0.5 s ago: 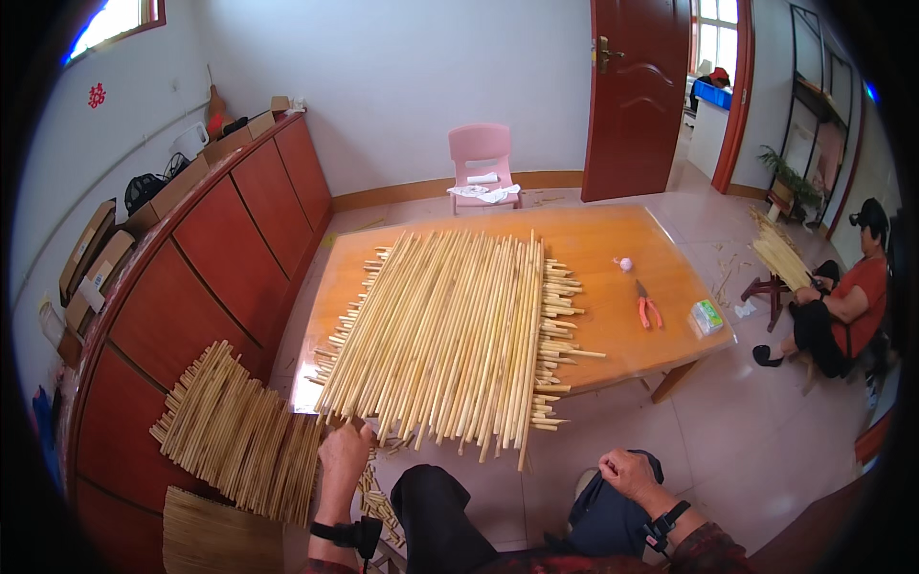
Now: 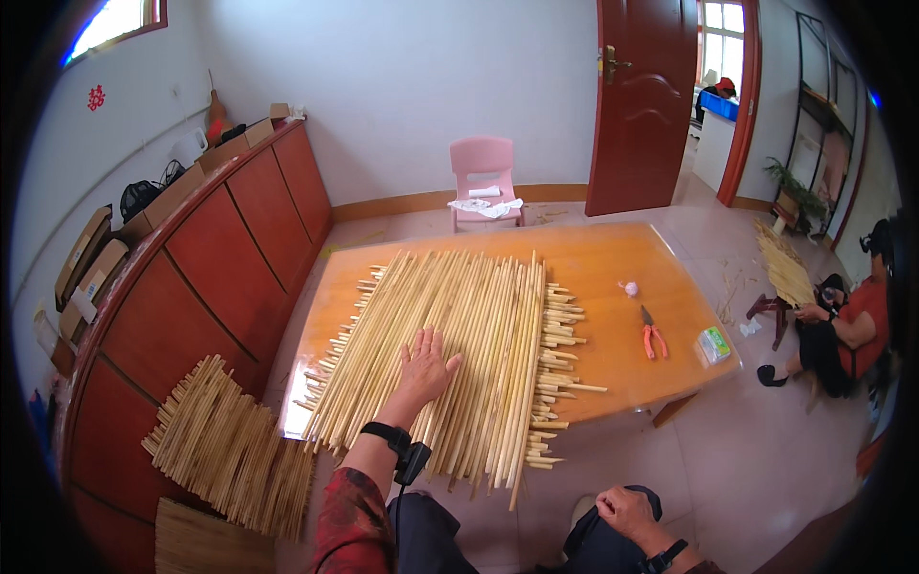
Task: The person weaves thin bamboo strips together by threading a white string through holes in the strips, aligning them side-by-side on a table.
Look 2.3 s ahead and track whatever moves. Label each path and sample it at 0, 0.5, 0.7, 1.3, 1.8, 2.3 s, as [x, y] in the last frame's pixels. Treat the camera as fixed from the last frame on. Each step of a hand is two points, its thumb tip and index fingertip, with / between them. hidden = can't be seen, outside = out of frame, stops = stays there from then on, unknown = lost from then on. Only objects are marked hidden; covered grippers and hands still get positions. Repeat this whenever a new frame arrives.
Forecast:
left hand: [459, 361]/[435, 335] [462, 370]/[435, 341] [461, 369]/[435, 341] [491, 424]/[474, 387] [449, 566]/[459, 551] [451, 561]/[443, 558]
right hand: [600, 507]/[604, 507] [599, 506]/[604, 506] [599, 504]/[602, 503] [603, 500]/[603, 498] [605, 502]/[607, 499] [601, 490]/[604, 488]

